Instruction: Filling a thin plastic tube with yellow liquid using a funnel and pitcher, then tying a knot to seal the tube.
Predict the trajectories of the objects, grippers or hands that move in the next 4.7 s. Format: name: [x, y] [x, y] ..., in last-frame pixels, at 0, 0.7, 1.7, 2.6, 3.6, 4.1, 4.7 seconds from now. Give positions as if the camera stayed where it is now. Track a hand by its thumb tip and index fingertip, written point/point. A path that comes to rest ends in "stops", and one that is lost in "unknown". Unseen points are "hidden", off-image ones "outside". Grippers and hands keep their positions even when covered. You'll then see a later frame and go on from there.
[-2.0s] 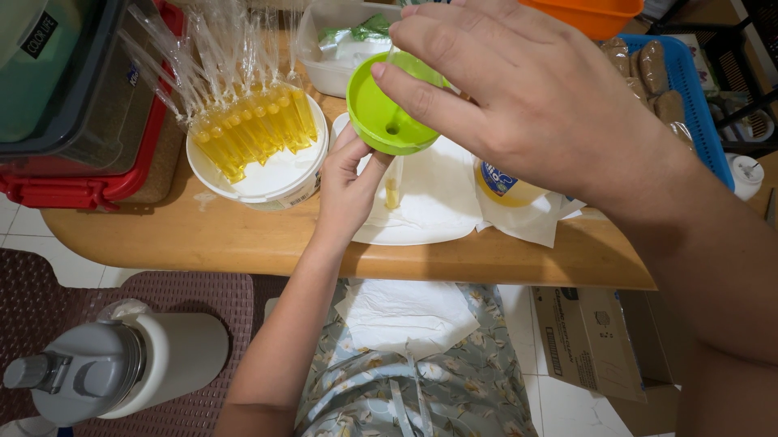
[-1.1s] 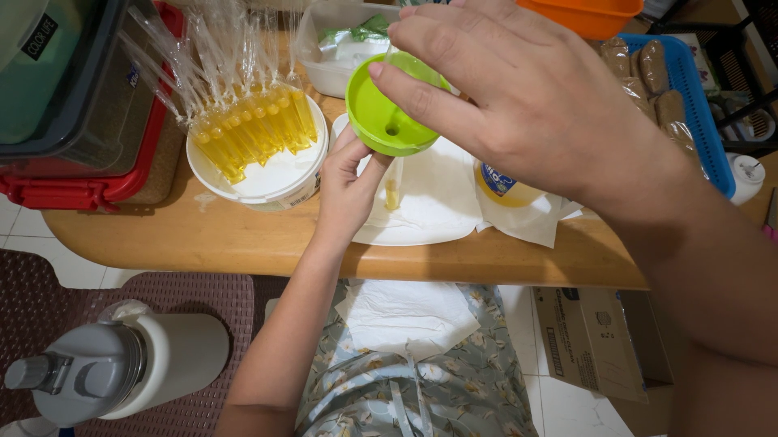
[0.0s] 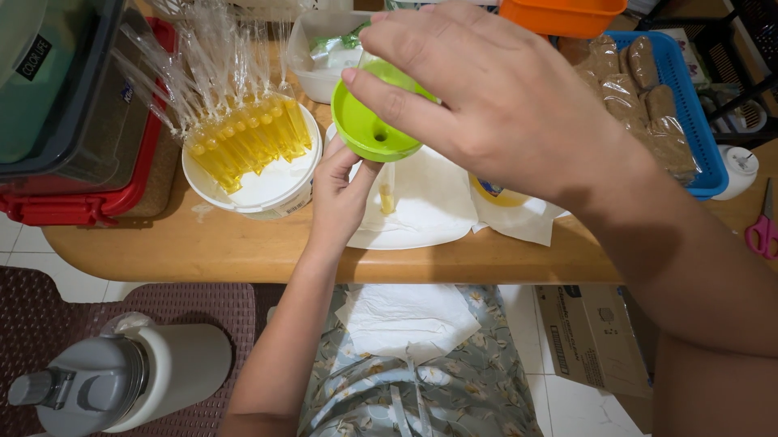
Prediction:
green plastic funnel: [377, 118] [378, 118] [380, 119] [364, 110] [367, 89] [374, 96] [377, 96]
thin plastic tube of yellow liquid: [387, 189] [387, 190] [386, 189] [383, 185] [378, 176] [383, 179] [387, 181]
small clear measuring glass: [383, 66] [389, 64] [396, 62] [430, 142] [437, 147] stops
left hand: [382, 149]/[391, 146] [382, 149]/[390, 137] [384, 150]/[391, 140] [367, 148]/[377, 135] [367, 135]/[375, 122] [371, 143]/[379, 130] [377, 144]/[386, 130]
right hand: [385, 92]/[360, 76] [390, 90]/[360, 71] [379, 87]/[368, 39] [424, 149]/[438, 129] [396, 226]/[397, 214] [393, 231]/[394, 232] [412, 219]/[409, 208]

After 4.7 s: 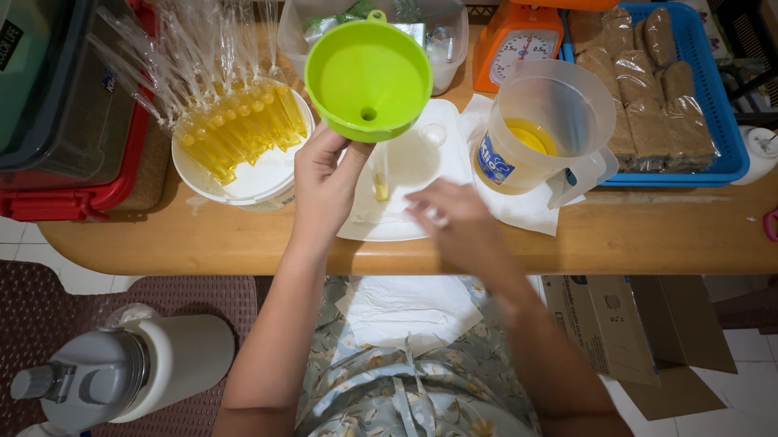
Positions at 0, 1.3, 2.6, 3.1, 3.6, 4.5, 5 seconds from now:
green plastic funnel: [368, 81] [421, 78] [423, 115] [440, 57] [369, 110] [392, 150] [392, 150]
thin plastic tube of yellow liquid: [381, 172] [392, 142] [387, 194] [374, 185] [368, 182] [389, 168] [391, 168]
left hand: [370, 133]/[378, 118] [393, 135]/[399, 156] [380, 153]/[392, 146] [373, 130]/[378, 147] [344, 129]/[367, 145] [385, 125]/[412, 112] [388, 138]/[387, 111]
right hand: [409, 211]/[406, 200] [427, 88]/[451, 4] [391, 172]/[415, 44] [412, 93]/[445, 20] [349, 119]/[382, 102] [414, 147]/[416, 130] [400, 136]/[398, 133]

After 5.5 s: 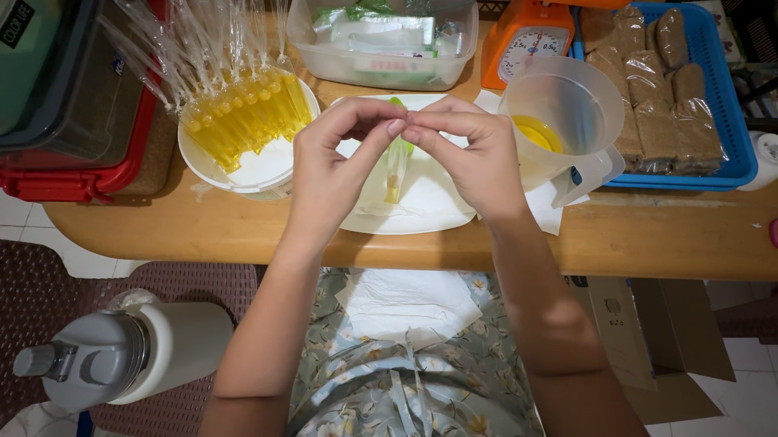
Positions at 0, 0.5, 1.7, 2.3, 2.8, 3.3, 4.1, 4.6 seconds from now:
left hand: [404, 122]/[403, 108] [389, 130]/[409, 120] [400, 146]/[416, 164] [383, 133]/[401, 150] [387, 132]/[405, 149] [386, 130]/[405, 147] [397, 132]/[411, 147] [402, 134]/[417, 141]
right hand: [405, 132]/[399, 121] [403, 124]/[397, 107] [412, 126]/[404, 126] [418, 250]/[404, 242] [420, 307]/[421, 308] [424, 310]/[427, 315] [455, 164]/[446, 142] [410, 112]/[396, 106]

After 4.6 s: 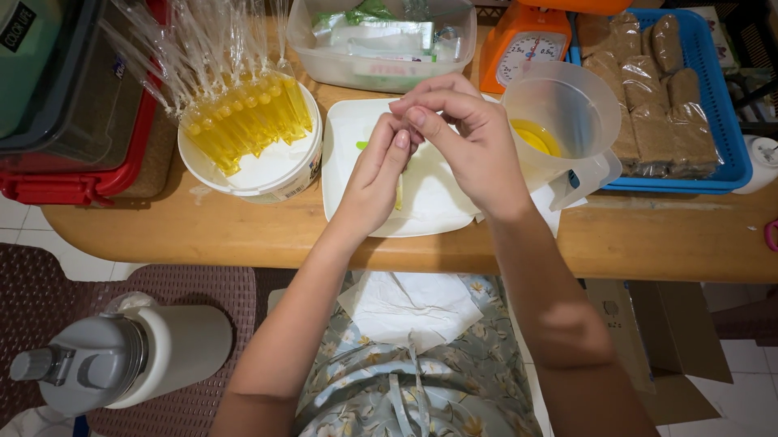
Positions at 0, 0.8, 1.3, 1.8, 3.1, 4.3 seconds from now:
left hand: [402, 134]/[417, 141] [406, 136]/[416, 154] [401, 152]/[419, 166] [400, 128]/[412, 127] [405, 149]/[423, 162] [409, 149]/[422, 140]
right hand: [410, 112]/[396, 106] [410, 113]/[398, 113] [412, 111]/[401, 109] [404, 111]/[384, 95] [415, 112]/[402, 114] [411, 117]/[402, 112]

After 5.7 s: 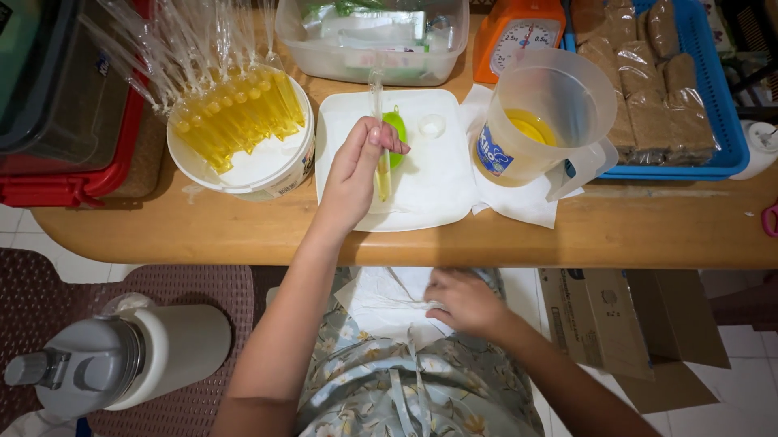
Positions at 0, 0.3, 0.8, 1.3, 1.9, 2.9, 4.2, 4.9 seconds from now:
thin plastic tube of yellow liquid: [382, 148] [383, 148] [378, 146] [378, 146] [389, 147] [391, 153] [393, 157] [400, 154]
left hand: [371, 129]/[389, 148] [372, 124]/[391, 142] [365, 122]/[384, 140] [368, 122]/[386, 140] [385, 131]/[396, 150] [386, 131]/[401, 147] [399, 146]/[413, 154] [400, 158]/[414, 166]
right hand: [426, 312]/[427, 303] [427, 306]/[429, 307] [441, 307]/[439, 316] [448, 314]/[437, 317] [428, 141]/[416, 106] [393, 90]/[387, 94] [398, 105]/[391, 115] [406, 106]/[395, 112]

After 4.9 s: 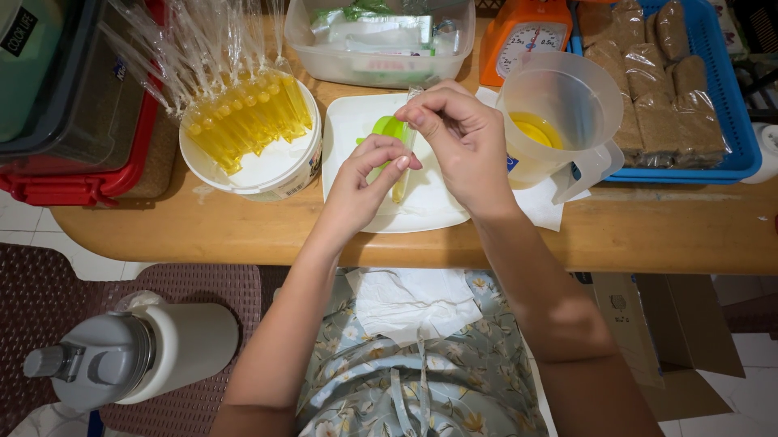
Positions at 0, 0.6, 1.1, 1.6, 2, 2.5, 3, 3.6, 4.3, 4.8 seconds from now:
left hand: [405, 160]/[419, 167] [407, 137]/[410, 143] [414, 153]/[423, 151] [413, 157]/[426, 164] [395, 140]/[409, 147] [399, 140]/[415, 145] [404, 140]/[417, 142] [403, 140]/[418, 140] [405, 128]/[411, 131] [410, 147]/[422, 146]
right hand: [411, 108]/[400, 114] [402, 115]/[394, 118] [412, 115]/[404, 117] [422, 97]/[412, 98] [429, 83]/[422, 37] [410, 109]/[395, 95] [406, 104]/[393, 97] [408, 96]/[399, 95] [402, 108]/[397, 113] [411, 111]/[403, 114]

